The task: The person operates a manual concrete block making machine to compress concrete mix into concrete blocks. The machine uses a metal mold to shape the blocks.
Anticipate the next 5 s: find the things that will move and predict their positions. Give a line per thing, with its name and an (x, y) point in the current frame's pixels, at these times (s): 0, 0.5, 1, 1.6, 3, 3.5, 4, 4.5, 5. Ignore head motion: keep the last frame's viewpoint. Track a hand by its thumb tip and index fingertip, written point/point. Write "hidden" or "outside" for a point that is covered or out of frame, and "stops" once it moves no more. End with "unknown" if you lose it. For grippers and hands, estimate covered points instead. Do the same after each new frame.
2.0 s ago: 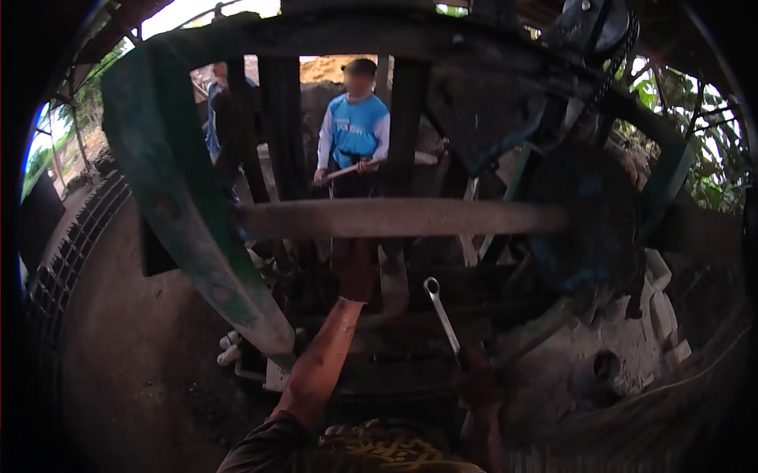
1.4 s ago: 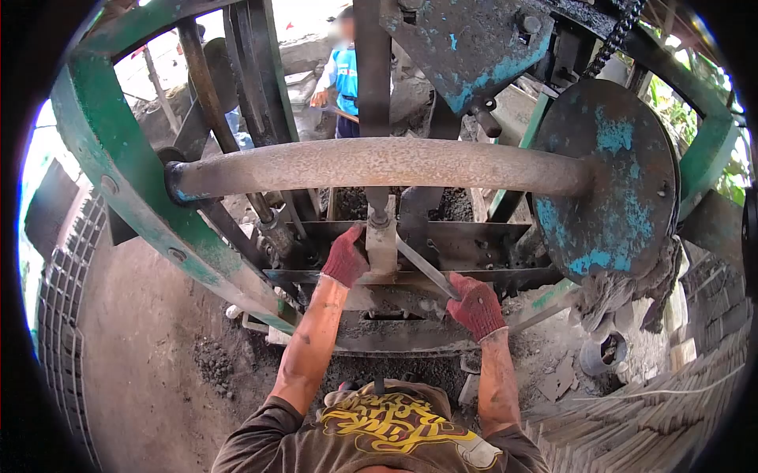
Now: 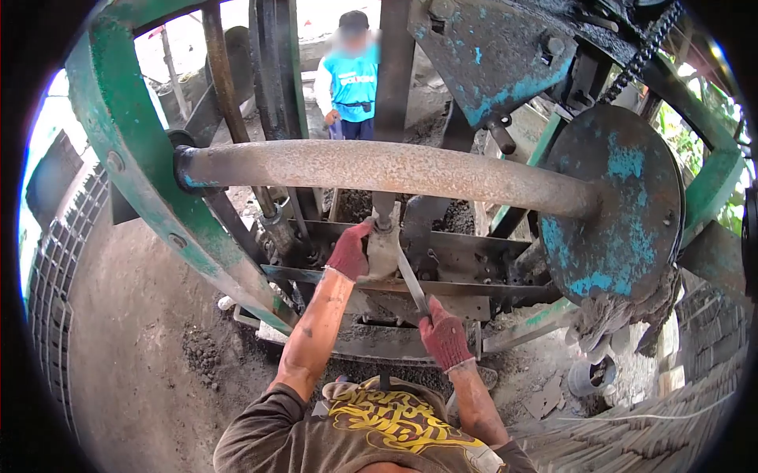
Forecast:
steel combination wrench: (412, 284) (417, 274) (427, 253) (429, 256) (475, 273) (446, 268) (453, 299) stops
left hand: (369, 220)/(386, 219) (374, 220)/(374, 215) (389, 196)/(389, 179) (394, 190)/(394, 173) (378, 240)/(389, 232) (380, 239)/(391, 231) (381, 229)/(393, 227) (377, 226)/(391, 223) (383, 221)/(397, 220)
right hand: (427, 319)/(432, 301) (432, 310)/(440, 286) (455, 282)/(455, 265) (458, 283)/(457, 262) (483, 299)/(486, 287) (451, 282)/(464, 256) (391, 169)/(399, 161) (392, 165)/(387, 167) (395, 172)/(394, 175)

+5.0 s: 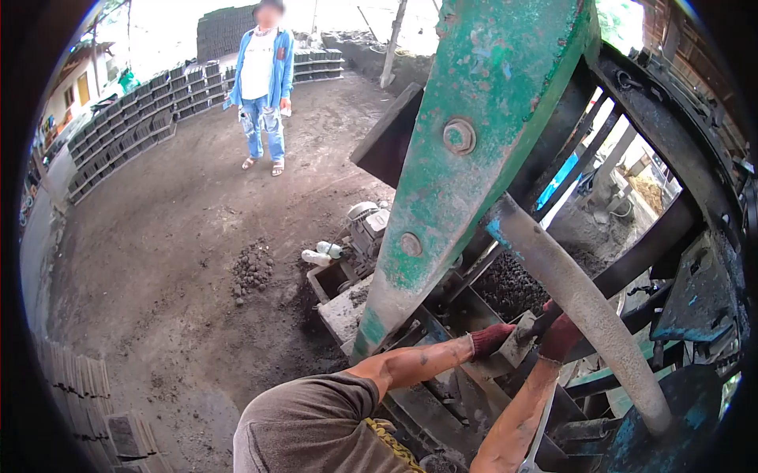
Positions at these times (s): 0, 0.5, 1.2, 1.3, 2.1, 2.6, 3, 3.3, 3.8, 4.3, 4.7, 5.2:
steel combination wrench: (542, 428) (542, 428) (552, 417) (540, 427) (513, 397) (511, 390) (511, 385) (518, 382) (501, 396) (522, 397) (512, 391) (525, 378)
left hand: (519, 329)/(529, 336) (514, 327)/(523, 338) (516, 333)/(510, 338) (517, 331)/(509, 341) (513, 339)/(523, 337) (507, 348)/(519, 333) (490, 340)/(506, 325) (491, 330)/(500, 318) (498, 360)/(507, 348) (497, 353)/(508, 341) (501, 347)/(513, 338) (511, 335)/(514, 337)
right hand: (566, 307)/(560, 306) (554, 342)/(570, 335) (503, 435)/(523, 425) (493, 442)/(513, 432) (496, 429)/(520, 413) (492, 425)/(514, 410) (498, 422)/(516, 407) (507, 422)/(523, 406) (494, 427)/(489, 417) (511, 423)/(508, 416) (499, 420)/(514, 407) (523, 411)/(537, 395)

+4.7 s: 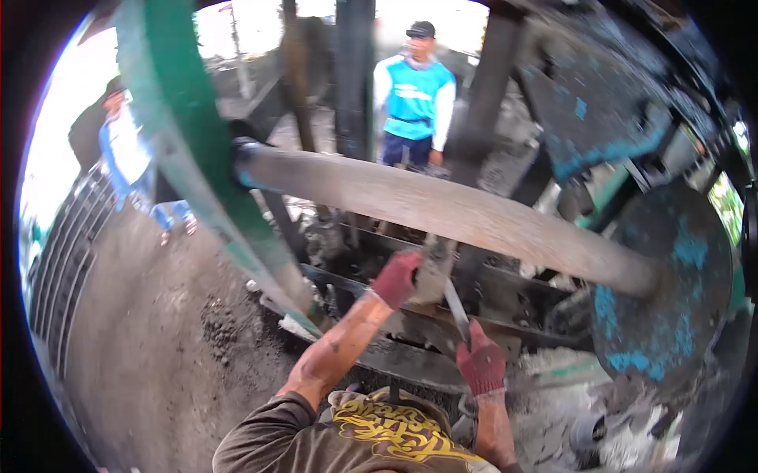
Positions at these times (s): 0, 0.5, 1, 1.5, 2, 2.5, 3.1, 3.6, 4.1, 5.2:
steel combination wrench: (457, 311) (469, 290) (456, 307) (456, 315) (466, 311) (470, 298) (470, 289) (452, 301) (470, 291) (453, 304)
left hand: (422, 274)/(429, 259) (429, 256)/(435, 256) (428, 254)/(439, 256) (424, 253)/(436, 253) (427, 279)/(438, 261) (422, 274)/(431, 258) (423, 279)/(435, 255) (430, 275)/(440, 258) (423, 277)/(431, 255) (425, 246)/(440, 247)
right hand: (466, 344)/(475, 323) (489, 323)/(495, 300) (468, 342)/(474, 323) (461, 346)/(470, 325) (479, 331)/(475, 331) (485, 321)/(485, 313) (489, 318)/(491, 296) (460, 336)/(467, 319) (486, 316)/(491, 303) (460, 336)/(472, 318)

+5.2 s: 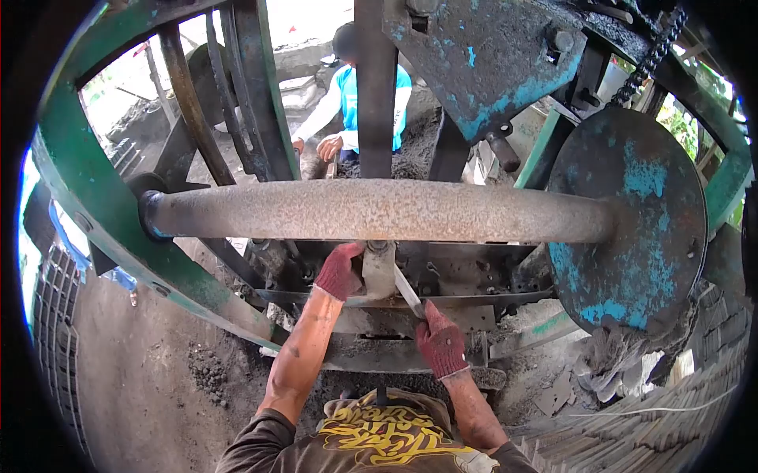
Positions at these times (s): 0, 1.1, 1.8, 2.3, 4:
steel combination wrench: (407, 291) (420, 292) (411, 293) (419, 271) (419, 284)
left hand: (362, 241)/(378, 238) (352, 237)/(355, 228) (375, 198)/(367, 173) (345, 196)/(359, 169) (361, 205)/(359, 176)
right hand: (423, 321)/(430, 300) (445, 317)/(447, 300) (427, 318)/(432, 304) (446, 290)/(448, 274) (442, 308)/(443, 299)

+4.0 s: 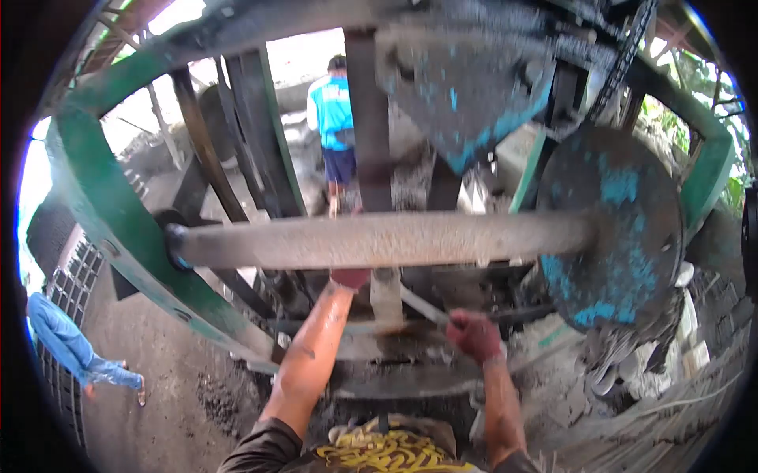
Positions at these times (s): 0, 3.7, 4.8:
steel combination wrench: (424, 307) (427, 302) (438, 321)
left hand: (365, 236)/(362, 210) (379, 280)/(384, 278) (378, 274)/(385, 271)
right hand: (448, 329)/(448, 320) (447, 326)/(448, 315) (517, 342)/(509, 344)

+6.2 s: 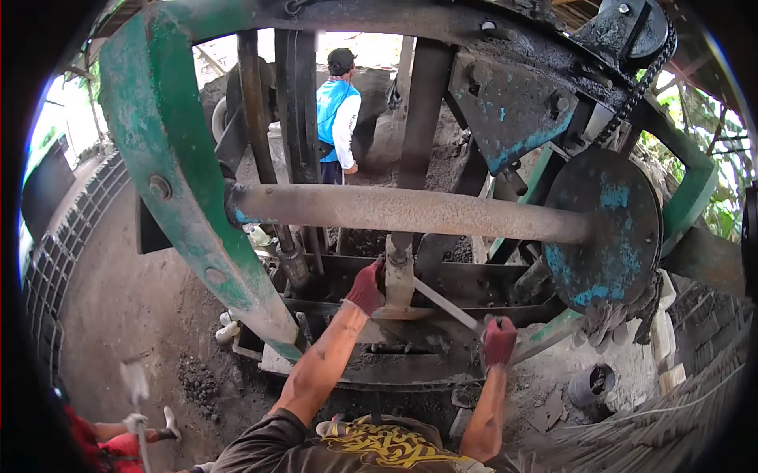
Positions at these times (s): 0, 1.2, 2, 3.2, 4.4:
steel combination wrench: (447, 305) (433, 320) (435, 317) (446, 304) (441, 291)
left hand: (393, 268)/(400, 260) (388, 251)/(402, 253) (388, 250)/(402, 253) (388, 254)/(399, 252) (395, 278)/(392, 255)
right hand: (492, 320)/(488, 325) (467, 356)/(465, 355) (480, 349)/(477, 346) (518, 331)/(508, 326) (491, 308)/(496, 308)

